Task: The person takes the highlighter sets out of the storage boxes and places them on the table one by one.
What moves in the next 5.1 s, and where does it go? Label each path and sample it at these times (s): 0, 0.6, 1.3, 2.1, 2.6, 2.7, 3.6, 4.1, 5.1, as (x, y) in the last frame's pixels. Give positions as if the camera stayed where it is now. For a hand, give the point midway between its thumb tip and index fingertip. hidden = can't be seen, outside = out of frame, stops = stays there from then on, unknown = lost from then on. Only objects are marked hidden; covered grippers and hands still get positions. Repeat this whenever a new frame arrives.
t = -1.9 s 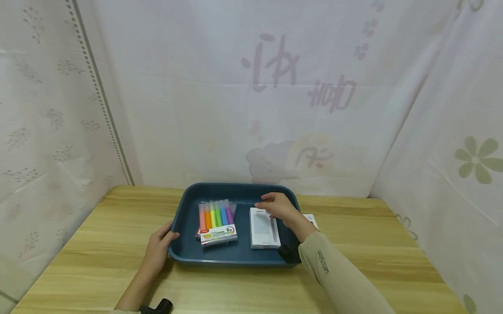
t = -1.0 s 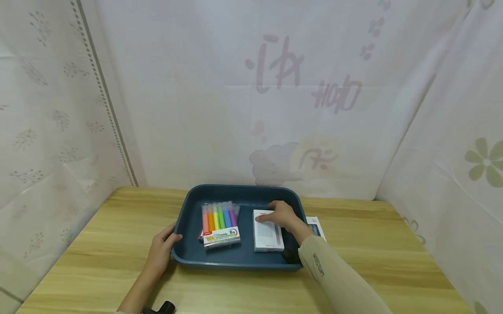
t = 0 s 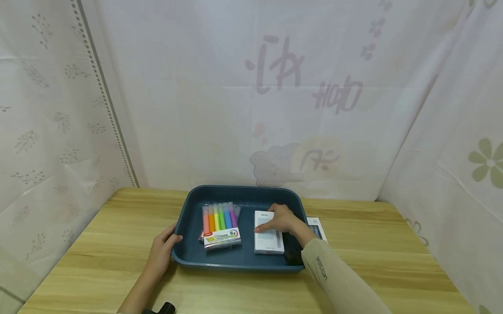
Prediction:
white highlighter box: (269, 232) (267, 230) (265, 228) (266, 210) (277, 214) (282, 218) (322, 234) (330, 232) (345, 226)
right hand: (272, 222) (272, 218) (270, 215) (270, 195) (280, 195) (284, 197) (324, 207) (334, 208) (351, 205)

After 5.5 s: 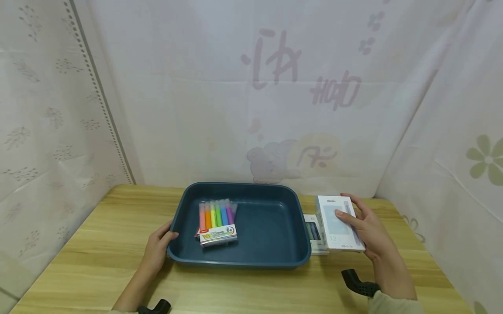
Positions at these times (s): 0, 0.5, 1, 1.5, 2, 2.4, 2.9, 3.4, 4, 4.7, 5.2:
white highlighter box: (340, 222) (339, 226) (339, 229) (337, 232) stops
right hand: (349, 201) (350, 208) (350, 212) (349, 215) (350, 216) (349, 215) (351, 214) (349, 214) (346, 216) stops

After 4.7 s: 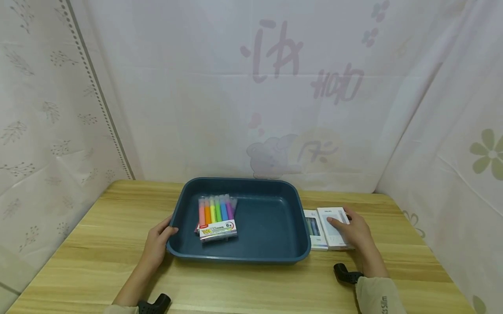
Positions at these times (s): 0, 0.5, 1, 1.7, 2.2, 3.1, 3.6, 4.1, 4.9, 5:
right hand: (347, 213) (347, 213) (348, 213) (339, 205) (307, 194) (264, 197) (243, 200) (234, 200) (235, 206) (236, 205)

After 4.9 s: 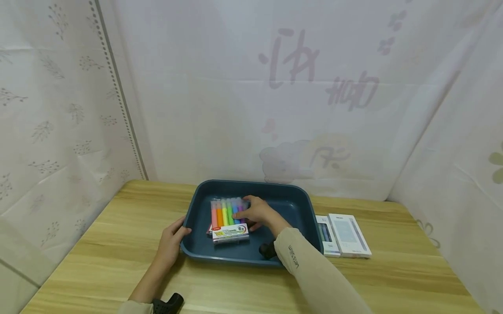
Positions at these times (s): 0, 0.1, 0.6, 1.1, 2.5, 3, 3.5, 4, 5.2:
rainbow highlighter pack: (229, 220) (231, 220) (236, 219) (237, 218) (278, 203) (307, 203) (331, 208) (353, 226) (376, 233)
right hand: (246, 209) (247, 208) (252, 207) (253, 205) (300, 185) (330, 184) (357, 191) (380, 208) (401, 217)

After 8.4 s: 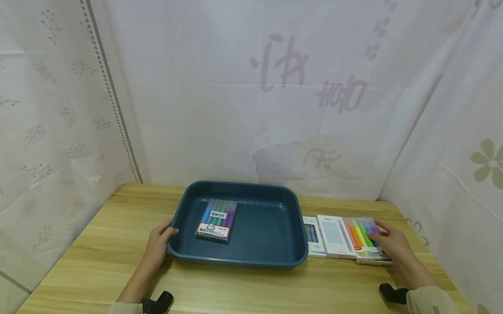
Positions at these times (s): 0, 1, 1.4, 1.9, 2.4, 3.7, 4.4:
right hand: (384, 226) (381, 230) (376, 227) (359, 216) (331, 208) (263, 199) (250, 199)

